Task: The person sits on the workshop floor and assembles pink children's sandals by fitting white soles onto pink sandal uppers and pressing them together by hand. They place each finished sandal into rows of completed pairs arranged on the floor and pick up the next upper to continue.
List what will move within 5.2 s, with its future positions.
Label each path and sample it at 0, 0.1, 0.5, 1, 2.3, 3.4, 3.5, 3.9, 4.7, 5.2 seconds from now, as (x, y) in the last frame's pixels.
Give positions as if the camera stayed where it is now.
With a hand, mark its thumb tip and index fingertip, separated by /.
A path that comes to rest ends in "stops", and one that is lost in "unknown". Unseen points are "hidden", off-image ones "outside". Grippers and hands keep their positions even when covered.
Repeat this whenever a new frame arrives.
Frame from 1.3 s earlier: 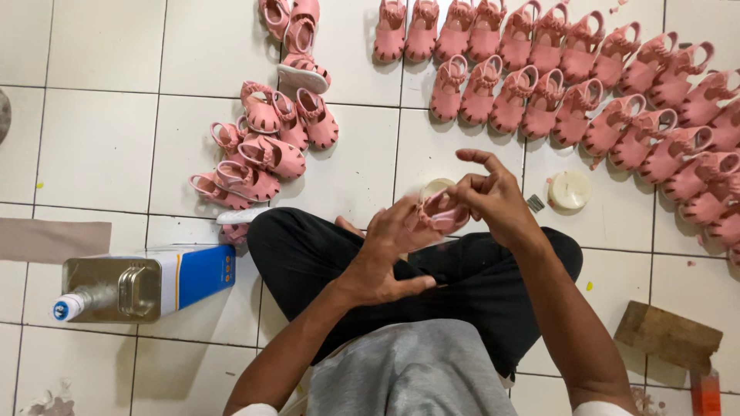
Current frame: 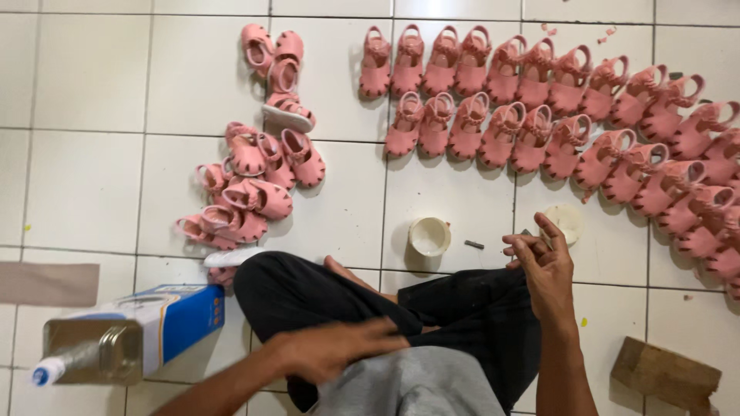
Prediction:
pink child's sandal: (303, 158) (303, 158) (303, 158) (303, 158) (297, 152) (417, 251) (422, 251) (431, 251) (423, 253) (405, 253)
left hand: (345, 368)/(410, 342) (369, 388)/(412, 380) outside outside (316, 140)/(286, 116) (416, 254)/(401, 218) (429, 260)/(422, 240) (439, 288)/(427, 235) (430, 285)/(425, 250) (412, 282)/(409, 248)
right hand: (517, 242)/(536, 215) (512, 239)/(529, 213) (527, 240)/(541, 211) (530, 237)/(543, 212) (528, 254)/(544, 227) (451, 241)/(484, 185) (454, 241)/(490, 187) (459, 237)/(492, 189) (445, 243)/(469, 199) (453, 223)/(466, 194)

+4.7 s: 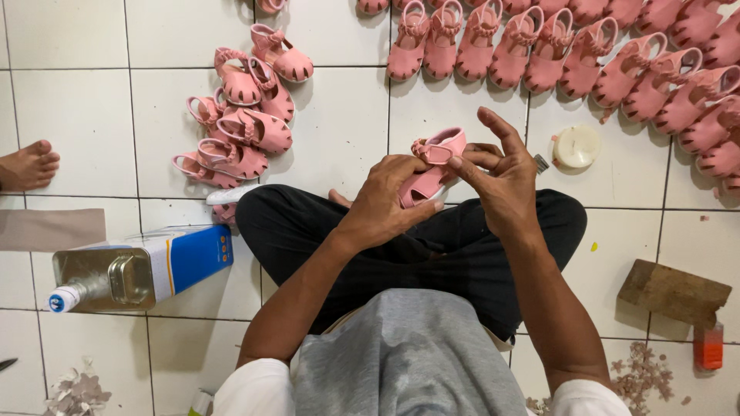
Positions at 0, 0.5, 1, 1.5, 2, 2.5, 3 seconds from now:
pink child's sandal: (431, 169) (412, 168) (380, 170) (404, 196) (405, 210) (408, 213) (413, 215)
left hand: (438, 206)/(432, 171) (419, 204)/(415, 169) (389, 199)/(384, 160) (410, 230)/(420, 190) (413, 243)/(428, 200) (417, 248)/(436, 206) (416, 250)/(434, 209)
right hand: (454, 163)/(480, 115) (462, 145)/(476, 114) (419, 183)/(436, 172) (466, 236)/(434, 186) (453, 253)/(436, 201) (455, 260)/(436, 208) (470, 254)/(450, 204)

